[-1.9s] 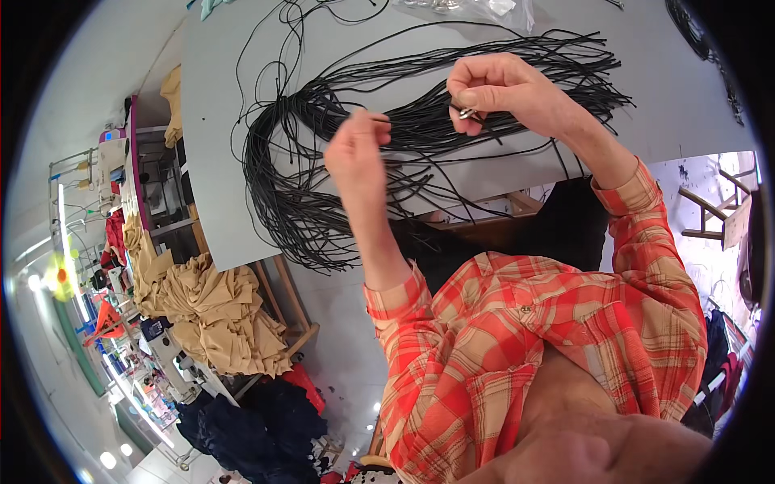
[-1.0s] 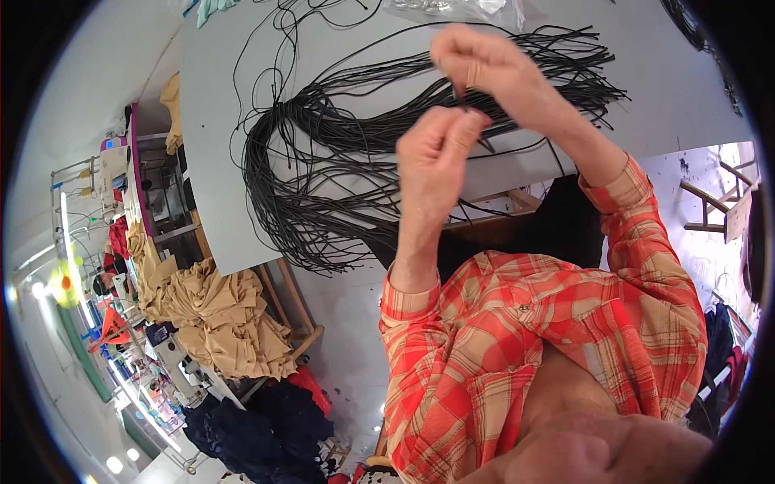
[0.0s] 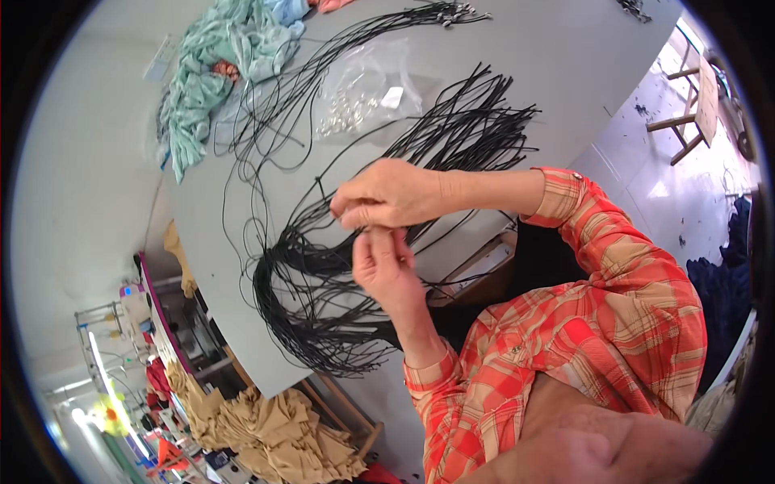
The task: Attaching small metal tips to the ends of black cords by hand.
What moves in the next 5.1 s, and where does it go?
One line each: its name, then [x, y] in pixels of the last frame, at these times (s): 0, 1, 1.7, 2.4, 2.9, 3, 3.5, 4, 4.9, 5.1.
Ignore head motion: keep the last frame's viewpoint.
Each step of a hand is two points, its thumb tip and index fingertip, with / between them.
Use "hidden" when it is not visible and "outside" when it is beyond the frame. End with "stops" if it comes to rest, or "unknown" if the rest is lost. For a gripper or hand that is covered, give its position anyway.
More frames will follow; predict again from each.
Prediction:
black cord: [418, 238] [477, 69] outside [296, 28] hidden hidden hidden hidden hidden hidden
black cord: hidden hidden hidden hidden hidden hidden [429, 104] [340, 193] [371, 199] [370, 209]
left hand: [372, 228]/[385, 230] [296, 233]/[297, 237] [386, 154]/[391, 141] [151, 134]/[155, 142] [391, 105]/[390, 102] [410, 104]/[409, 100] [432, 125]/[429, 114] [327, 196]/[343, 191] [366, 206]/[348, 195] [367, 213]/[351, 202]
right hand: [352, 221]/[350, 213] [499, 14]/[488, 11] [650, 26]/[634, 32] outside [466, 79]/[467, 77] [466, 77]/[466, 75] [434, 88]/[430, 86] [374, 95]/[367, 93] [381, 197]/[372, 198] [379, 208]/[372, 206]

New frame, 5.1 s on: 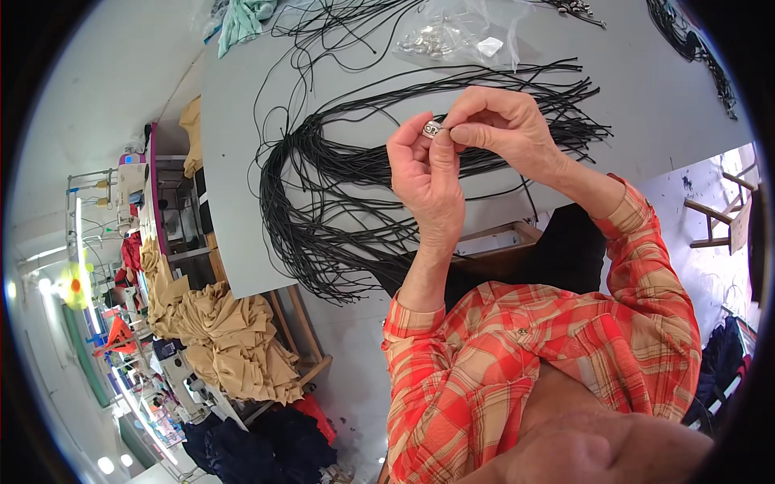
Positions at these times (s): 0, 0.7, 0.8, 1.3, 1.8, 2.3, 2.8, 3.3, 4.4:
black cord: [446, 131] [437, 133] [435, 133] [443, 154] [440, 150] [436, 146] [441, 147] [433, 149] [440, 140]
small silver metal tip: [431, 128] [422, 137] [430, 137] [426, 142] [424, 147] [421, 145] [433, 144] [440, 149] [428, 143]
left hand: [442, 134]/[426, 116] [415, 143]/[409, 133] [425, 145]/[417, 134] [430, 144]/[421, 126] [435, 147]/[430, 134] [419, 149]/[430, 134] [432, 147]/[445, 138] [442, 152]/[442, 138] [431, 146]/[433, 128]

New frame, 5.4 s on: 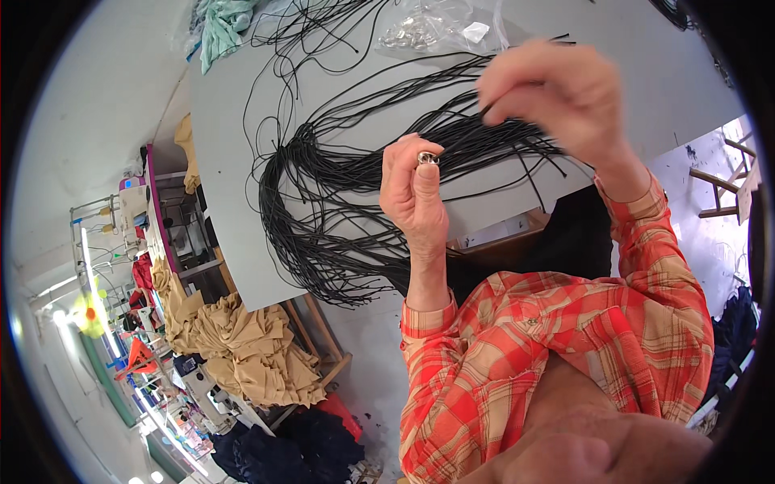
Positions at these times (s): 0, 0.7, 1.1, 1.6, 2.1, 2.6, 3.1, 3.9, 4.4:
black cord: [482, 114] [457, 143] [448, 154] [454, 151] [446, 158] [449, 159] [456, 159] [431, 155] [414, 147]
small silver metal tip: [426, 159] [438, 159] [444, 159] [449, 161] [438, 162] [445, 161] [445, 155] [433, 151] [444, 123]
left hand: [431, 160]/[434, 147] [450, 161]/[443, 152] [457, 160]/[446, 151] [458, 163]/[447, 151] [450, 161]/[442, 151] [455, 161]/[447, 152] [453, 161]/[445, 147] [428, 162]/[421, 156] [394, 172]/[386, 165]
right hand: [507, 95]/[504, 90] [459, 150]/[447, 145] [463, 147]/[459, 145] [469, 145]/[463, 137] [469, 145]/[458, 142] [462, 153]/[453, 147] [458, 148]/[463, 136] [445, 158]/[435, 142] [450, 131]/[438, 122]

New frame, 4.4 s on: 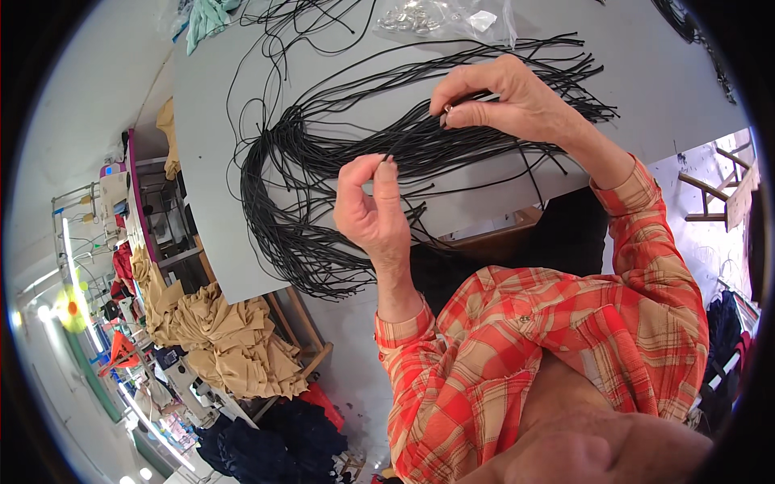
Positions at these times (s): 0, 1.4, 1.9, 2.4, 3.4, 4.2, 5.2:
black cord: [412, 137] [488, 59] [608, 81] hidden outside hidden hidden
black cord: hidden hidden hidden hidden hidden [514, 49] [268, 164]
left hand: [388, 163]/[380, 155] [311, 122]/[302, 111] [306, 120]/[298, 109] [306, 119]/[294, 114] [162, 44]/[166, 53] [453, 85]/[450, 75] [280, 120]/[309, 111]
right hand: [452, 123]/[439, 111] [520, 48]/[512, 56] unknown

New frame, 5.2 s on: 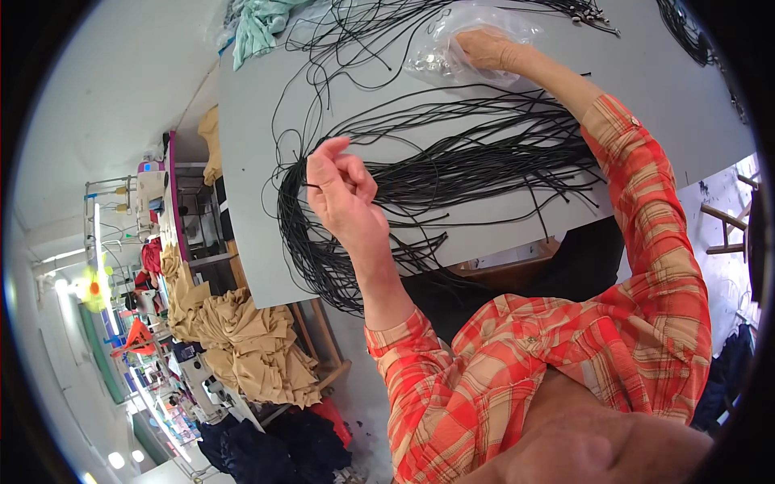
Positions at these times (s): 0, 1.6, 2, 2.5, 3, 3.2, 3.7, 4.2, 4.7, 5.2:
black cord: [314, 185] hidden [452, 169] [474, 144] [445, 159] [444, 159] [444, 171] stops
small silver metal tip: hidden hidden [443, 154] [429, 156] [443, 169] [445, 165] [435, 176] stops
left hand: [326, 149]/[351, 143] [454, 157]/[461, 150] [437, 156]/[450, 150] [424, 158]/[430, 148] [450, 171]/[441, 151] [453, 172]/[441, 151] [440, 183]/[443, 164] [430, 185]/[439, 163] [423, 180]/[439, 161] [433, 182]/[443, 166]
right hand: [457, 53]/[456, 50] [468, 156]/[447, 147] [464, 179]/[459, 169] [466, 160]/[455, 155] [451, 162]/[447, 151] [451, 163]/[446, 153] [462, 166]/[455, 159] [457, 166]/[453, 161] [458, 169]/[449, 166] [457, 169]/[455, 165]

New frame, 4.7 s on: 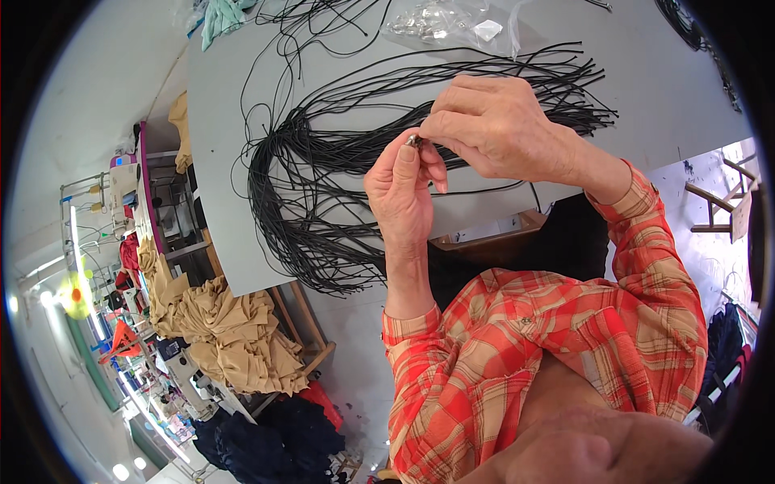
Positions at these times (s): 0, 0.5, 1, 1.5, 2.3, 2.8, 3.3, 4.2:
black cord: [420, 140] [426, 139] [420, 154] [429, 148] [423, 156] [427, 166] [423, 171] [427, 175]
small silver metal tip: [413, 140] [416, 143] [409, 154] [418, 148] [405, 162] [403, 174] [404, 176] [416, 172]
left hand: [405, 145]/[422, 124] [417, 146]/[427, 130] [397, 160]/[422, 143] [418, 154]/[431, 135] [381, 168]/[417, 146] [370, 181]/[408, 163] [370, 180]/[410, 172] [410, 177]/[425, 149]
right hand: [444, 132]/[434, 128] [444, 132]/[441, 126] [451, 144]/[438, 137] [463, 145]/[445, 135] [447, 150]/[446, 140] [458, 160]/[448, 148] [464, 166]/[442, 150] [460, 181]/[443, 158]

